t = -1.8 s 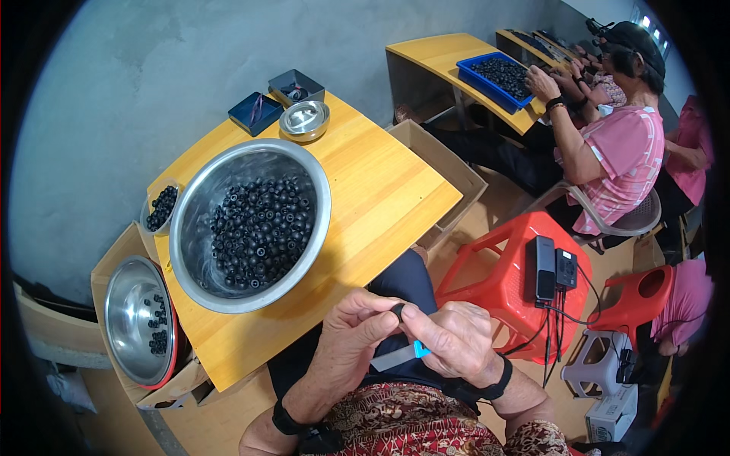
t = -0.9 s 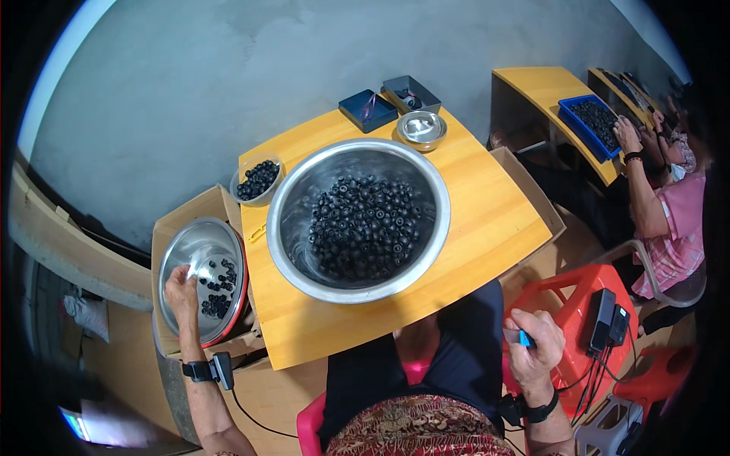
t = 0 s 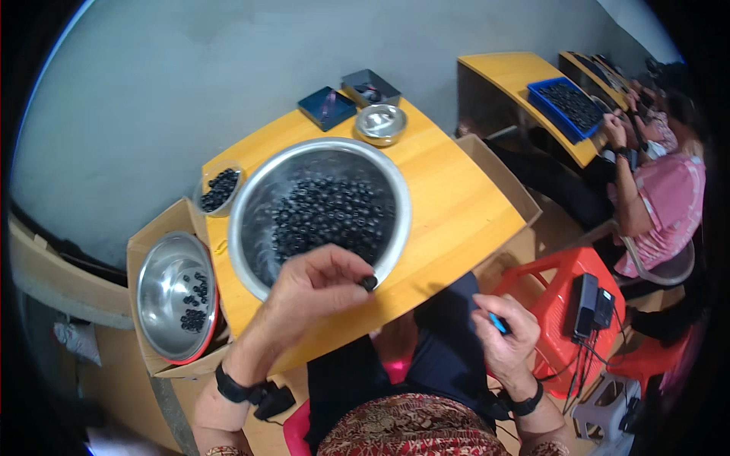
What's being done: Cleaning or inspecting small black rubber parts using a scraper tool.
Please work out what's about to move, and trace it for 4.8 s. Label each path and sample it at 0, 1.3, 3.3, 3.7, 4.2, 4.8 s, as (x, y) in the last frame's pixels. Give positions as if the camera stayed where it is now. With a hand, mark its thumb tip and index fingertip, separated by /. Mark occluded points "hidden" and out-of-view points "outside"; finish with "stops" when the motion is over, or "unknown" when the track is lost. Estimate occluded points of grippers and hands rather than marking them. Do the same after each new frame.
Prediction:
blue-handled metal scraper: (494, 320) (458, 358) (460, 340) (474, 325) (485, 311) (493, 301)
small black rubber cap: (368, 283) (448, 328) (445, 324) (408, 302) (179, 282) hidden
left hand: (362, 291)/(364, 272) (439, 333)/(450, 315) (438, 328)/(444, 311) (402, 306)/(411, 279) (176, 288)/(174, 282) (322, 200)/(325, 186)
right hand: (473, 317)/(479, 301) (457, 345)/(457, 321) (456, 346)/(465, 322) (467, 332)/(477, 307) (484, 319)/(488, 297) (491, 307)/(495, 288)

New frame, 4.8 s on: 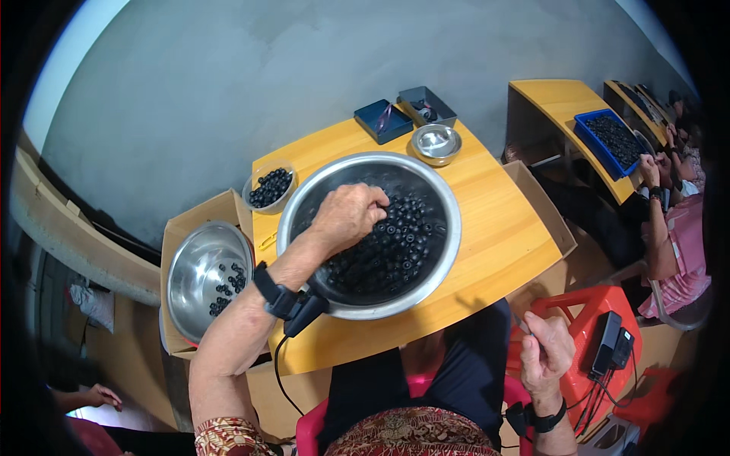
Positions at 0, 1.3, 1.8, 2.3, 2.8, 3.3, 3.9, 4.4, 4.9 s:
blue-handled metal scraper: (527, 328) (497, 346) (496, 343) (491, 357) (485, 366) (478, 380) (479, 369) (478, 365) (515, 350)
small black rubber cap: hidden (473, 338) (476, 339) (475, 343) (475, 344) (474, 345) (473, 346) (472, 345) (291, 276)
left hand: (379, 212)/(383, 199) (467, 332)/(467, 322) (468, 333)/(477, 325) (462, 341)/(469, 330) (465, 347)/(475, 332) (465, 346)/(468, 339) (461, 350)/(463, 340) (458, 347)/(457, 340) (288, 281)/(285, 275)
right hand: (524, 334)/(530, 317) (481, 346)/(486, 331) (478, 352)/(484, 330) (474, 357)/(481, 334) (480, 359)/(488, 339) (482, 357)/(486, 348) (476, 361)/(484, 337) (474, 359)/(482, 338) (499, 339)/(507, 333)

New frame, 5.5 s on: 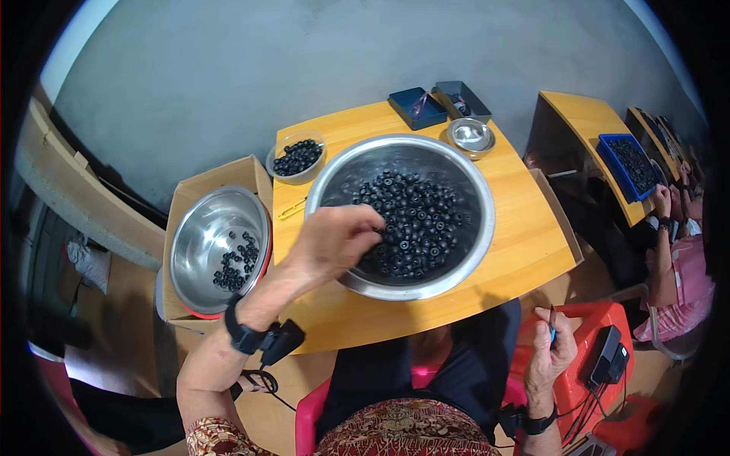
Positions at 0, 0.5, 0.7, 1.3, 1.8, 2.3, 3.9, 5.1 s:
blue-handled metal scraper: (552, 328) (552, 321) (535, 333) (524, 342) (514, 344) (498, 359) (501, 366) (530, 340)
small black rubber cap: hidden hidden (462, 299) (497, 327) (494, 328) (489, 326) (496, 330) hidden
left hand: (374, 239)/(378, 226) (396, 247)/(400, 238) (455, 294)/(460, 286) (487, 337)/(496, 317) (488, 332)/(494, 293) (485, 331)/(490, 316) (490, 338)/(497, 326) (327, 226)/(329, 213)
right hand: (538, 323)/(542, 314) (545, 320)/(538, 311) (508, 330)/(522, 309) (501, 338)/(511, 327) (496, 344)/(505, 315) (495, 346)/(502, 323) (490, 345)/(504, 327) (513, 327)/(522, 323)

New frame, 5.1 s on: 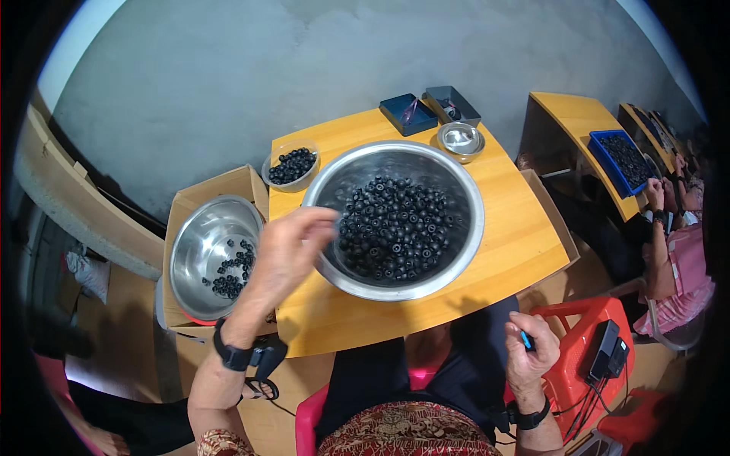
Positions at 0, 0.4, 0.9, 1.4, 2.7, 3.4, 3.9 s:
blue-handled metal scraper: (522, 335) (527, 334) (520, 335) (503, 355) (492, 364) stops
small black rubber cap: hidden hidden (432, 267) (488, 340) stops
left hand: (318, 231)/(320, 219) (382, 242)/(383, 233) (427, 262)/(430, 257) (480, 338)/(484, 323) (475, 338)/(480, 326) (478, 337)/(474, 291) (476, 340)/(474, 290)
right hand: (506, 324)/(514, 318) (510, 322)/(519, 315) (501, 329)/(510, 315) (480, 354)/(494, 325) (480, 351)/(492, 325) (480, 349)/(496, 330) (481, 349)/(498, 329)

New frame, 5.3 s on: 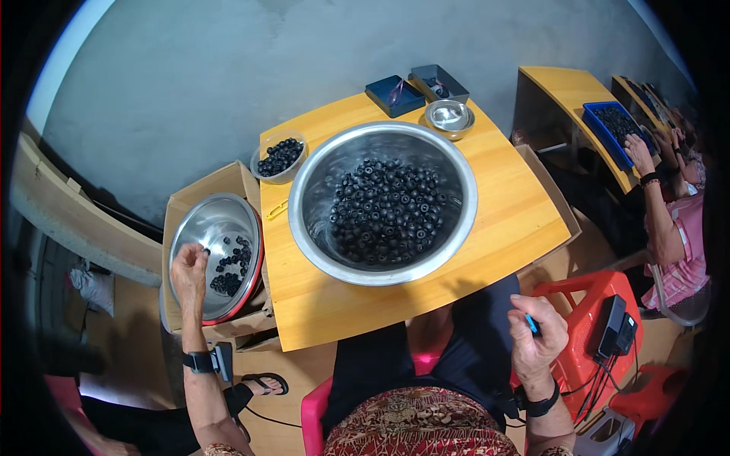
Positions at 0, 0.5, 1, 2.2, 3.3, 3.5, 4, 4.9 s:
blue-handled metal scraper: (529, 320) (532, 303) (533, 308) (508, 340) (513, 355) (522, 358) (520, 351) (517, 343)
small black rubber cap: hidden hidden (385, 238) (481, 322) (488, 317) (489, 316) (492, 315) (459, 301)
left hand: (204, 253)/(200, 243) (364, 243)/(369, 228) (383, 250)/(383, 236) (478, 328)/(486, 280) (482, 324)/(485, 278) (482, 320)/(485, 276) (485, 320)/(487, 278) (444, 300)/(444, 270)
right hand: (507, 313)/(516, 301) (519, 300)/(515, 286) (517, 300)/(513, 290) (485, 332)/(490, 307) (484, 331)/(494, 313) stops

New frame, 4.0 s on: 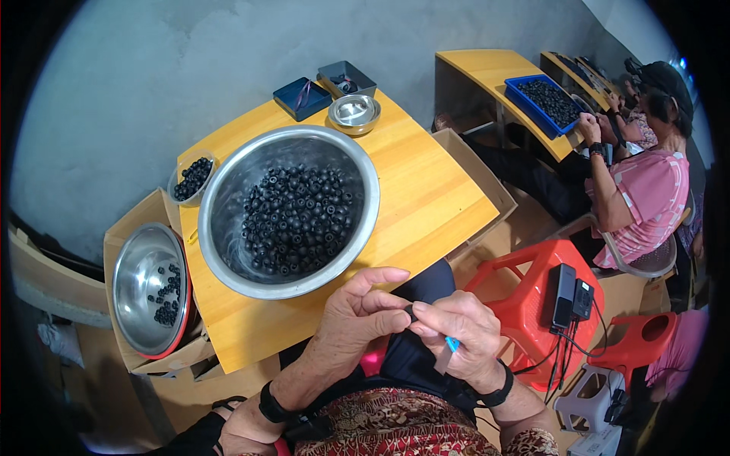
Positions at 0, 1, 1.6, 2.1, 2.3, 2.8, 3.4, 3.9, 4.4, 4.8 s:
blue-handled metal scraper: (451, 347) (447, 338) (468, 310) (465, 302) (467, 299) (468, 298) (473, 294) (464, 316) (465, 324) (469, 343)
small black rubber cap: (411, 312) (370, 303) hidden hidden hidden hidden hidden hidden hidden hidden
small black rubber cap: hidden hidden hidden hidden hidden hidden (317, 184) (419, 300) (427, 297) (429, 298)
left hand: (404, 319)/(401, 273) (352, 305)/(351, 272) (153, 279)/(141, 260) unknown
right hand: (410, 324)/(416, 312) (406, 325)/(417, 314) (436, 301)/(438, 293) (432, 293)/(436, 284) (433, 292)/(438, 282) (437, 290)/(440, 281) (441, 285)/(445, 276) (422, 313)/(430, 293) (430, 310)/(437, 285) (438, 309)/(442, 297)

